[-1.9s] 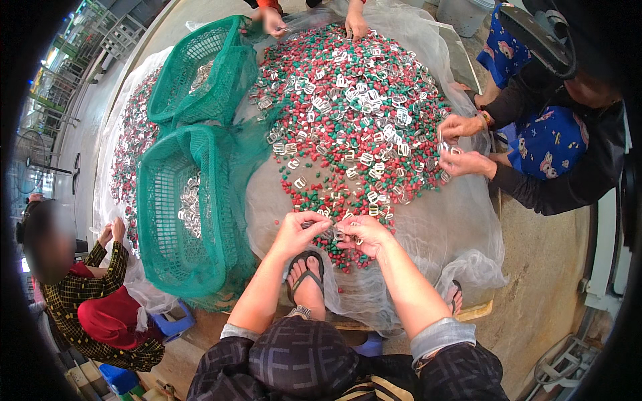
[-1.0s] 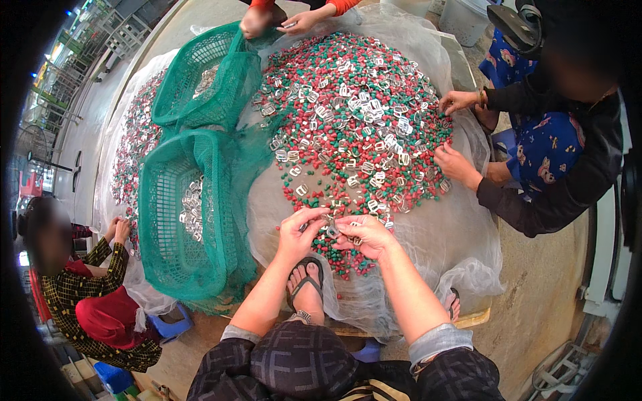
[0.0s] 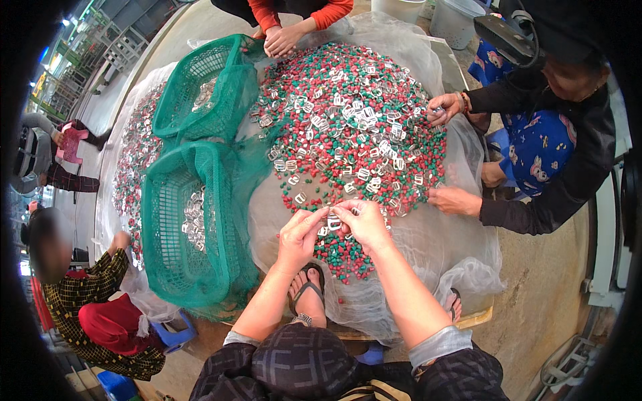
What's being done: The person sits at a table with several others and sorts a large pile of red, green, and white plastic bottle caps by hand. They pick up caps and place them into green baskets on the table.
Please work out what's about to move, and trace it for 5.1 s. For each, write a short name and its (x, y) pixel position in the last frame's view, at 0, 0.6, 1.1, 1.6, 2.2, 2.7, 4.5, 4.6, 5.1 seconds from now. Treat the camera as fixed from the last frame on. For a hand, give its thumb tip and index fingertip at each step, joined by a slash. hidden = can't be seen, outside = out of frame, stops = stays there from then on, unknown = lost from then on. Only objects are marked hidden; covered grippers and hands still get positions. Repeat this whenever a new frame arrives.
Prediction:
bunch of silver metal buckles: (334, 218) (334, 217) (339, 217) (350, 226) (351, 235) (380, 229) (380, 252) (383, 251) (387, 248)
small handful of silver buckles: hidden hidden hidden hidden hidden (324, 228) hidden (301, 206) (323, 229)
left hand: (319, 225)/(325, 211) (316, 226)/(322, 219) (319, 227)/(326, 221) (305, 218)/(306, 209) (327, 228)/(318, 219) (324, 234)/(319, 221) (302, 199)/(295, 192) (306, 200)/(301, 195) (327, 231)/(326, 225)
right hand: (335, 208)/(333, 210) (331, 218)/(331, 214) (343, 208)/(342, 207) (346, 212)/(339, 208) (356, 202)/(330, 215) (373, 210)/(371, 213) (373, 236)/(368, 237) (378, 232)/(372, 236) (386, 224)/(380, 231)

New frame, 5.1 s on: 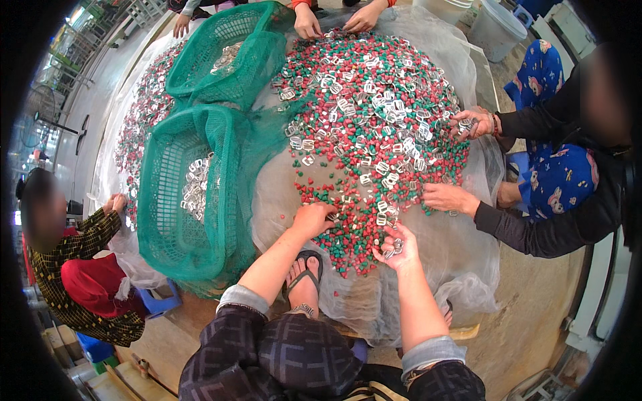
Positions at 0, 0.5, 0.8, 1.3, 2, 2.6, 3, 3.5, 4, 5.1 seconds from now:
bunch of silver metal buckles: (393, 248) (396, 244) (393, 244) (389, 231) (396, 226) (396, 223) (399, 225) (398, 226) (399, 228) (317, 203)
small handful of silver buckles: (330, 217) (298, 179) (309, 162) (298, 170) (298, 159) (297, 151) hidden hidden hidden (317, 203)
left hand: (334, 219)/(334, 213) (298, 157)/(304, 171) (313, 166)/(307, 156) (307, 174)/(299, 173) (293, 136)/(288, 116) (299, 154)/(295, 142) (307, 162)/(305, 143) (328, 164)/(331, 143) (332, 159)/(331, 131) (317, 187)/(323, 188)
right hand: (397, 223)/(389, 229) (390, 224)/(388, 231) (386, 225)/(385, 230) (383, 211)/(379, 218) (394, 204)/(388, 210) (397, 203)/(391, 206) (397, 205)/(392, 208) (396, 206)/(390, 209) (400, 205)/(391, 213) (375, 193)/(382, 182)

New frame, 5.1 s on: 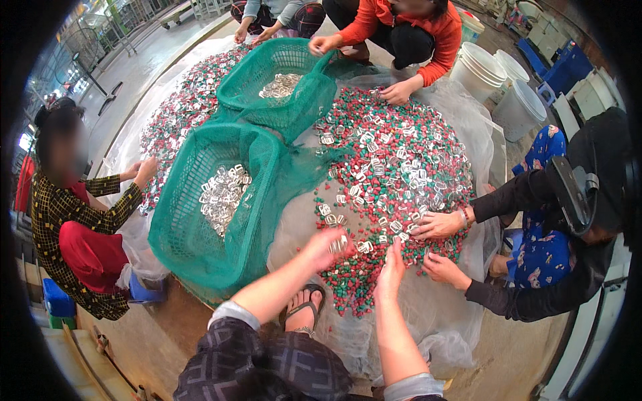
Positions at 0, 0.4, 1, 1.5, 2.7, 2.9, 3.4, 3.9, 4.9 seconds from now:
bunch of silver metal buckles: hidden hidden hidden hidden (367, 261) (370, 264) (369, 265) (383, 285) (382, 296)
left hand: (342, 232)/(347, 234) (286, 95)/(285, 104) (334, 230)/(332, 221) (344, 225)/(339, 218) (366, 259)/(363, 258) (367, 257)/(366, 257) (363, 257)/(361, 255) (356, 241)/(358, 241) (371, 255)/(370, 250)
right hand: (391, 248)/(397, 239) (398, 253)/(401, 246) (399, 263)/(398, 260) (399, 267)/(396, 266) (367, 268)/(371, 260) (371, 268)/(372, 263) (378, 266)/(375, 260) (392, 274)/(386, 275) (388, 278)/(378, 281)

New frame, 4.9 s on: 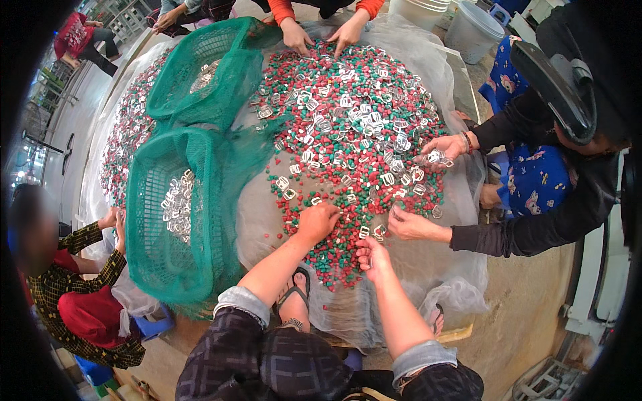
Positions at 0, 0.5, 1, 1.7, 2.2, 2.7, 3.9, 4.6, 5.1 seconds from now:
bunch of silver metal buckles: (367, 259) (369, 259) hidden hidden (353, 261) (356, 259) (368, 254) (337, 238) (232, 113)
left hand: (341, 219)/(338, 213) (319, 208)/(314, 202) (317, 213)/(301, 217) (289, 200)/(284, 193) (310, 229)/(311, 222) (291, 201)/(287, 201) (246, 192)/(241, 193) (337, 248)/(340, 233) (246, 131)/(225, 113)
right hand: (367, 237)/(358, 244) (365, 240)/(363, 246) (375, 240)/(376, 240) (358, 235)/(357, 239) (349, 231)/(338, 244) (347, 247)/(344, 241) (360, 232)/(354, 238) (360, 217)/(338, 220) (359, 219)/(345, 218)

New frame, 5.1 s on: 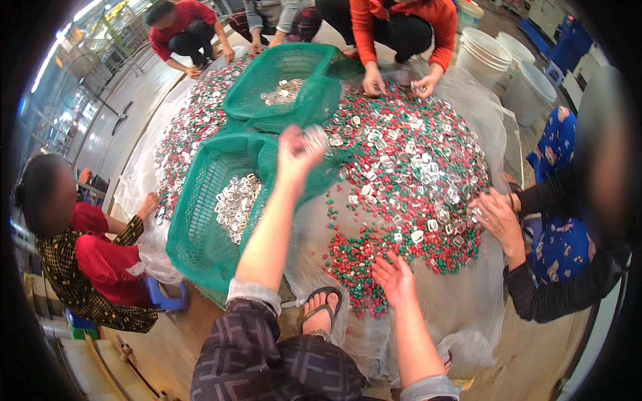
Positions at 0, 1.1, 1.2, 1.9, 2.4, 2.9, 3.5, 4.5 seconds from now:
bunch of silver metal buckles: hidden hidden hidden hidden hidden (401, 275) (414, 292) (416, 286)
left hand: (324, 158)/(307, 136) (343, 221)/(344, 210) (342, 224)/(343, 214) (353, 229)/(351, 219) (386, 269)/(389, 260) (394, 243)/(399, 238) (406, 243)/(409, 232) (410, 268)/(409, 261)
right hand: (402, 257)/(389, 254) (418, 278)/(416, 275) (416, 277)/(415, 274) (408, 279)/(404, 278) (406, 275)/(400, 281) (399, 278)/(406, 278) (417, 287)/(420, 281) (431, 278)/(420, 271)

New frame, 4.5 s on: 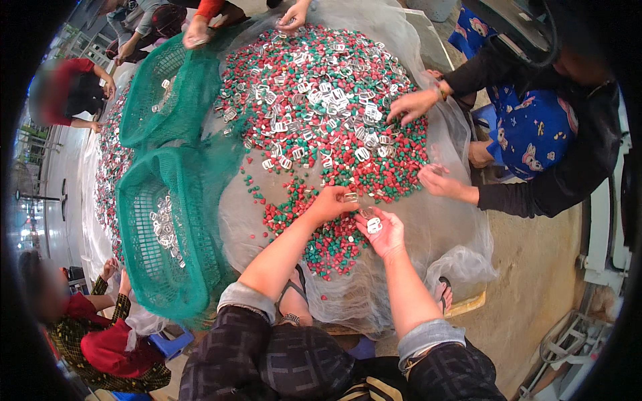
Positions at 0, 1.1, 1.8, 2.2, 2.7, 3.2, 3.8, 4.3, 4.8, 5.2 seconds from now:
bunch of silver metal buckles: (374, 226) (326, 232) (317, 228) (316, 226) (328, 233) (367, 231) (347, 225) (309, 226) (184, 140) hidden
left hand: (357, 209)/(353, 202) (321, 242)/(316, 224) (301, 227)/(302, 222) (310, 233)/(307, 221) (295, 238)/(285, 229) (254, 218)/(241, 200) (342, 243)/(342, 223) (300, 220)/(303, 220) (177, 145)/(185, 142) (151, 130)/(160, 126)
right hand: (386, 210)/(371, 207) (324, 221)/(315, 214) (335, 199)/(309, 202) (332, 202)/(309, 201) (330, 211)/(318, 212) (370, 214)/(369, 209) (361, 198)/(341, 201) (334, 211)/(322, 213) (313, 236)/(311, 232) (312, 262)/(305, 243)

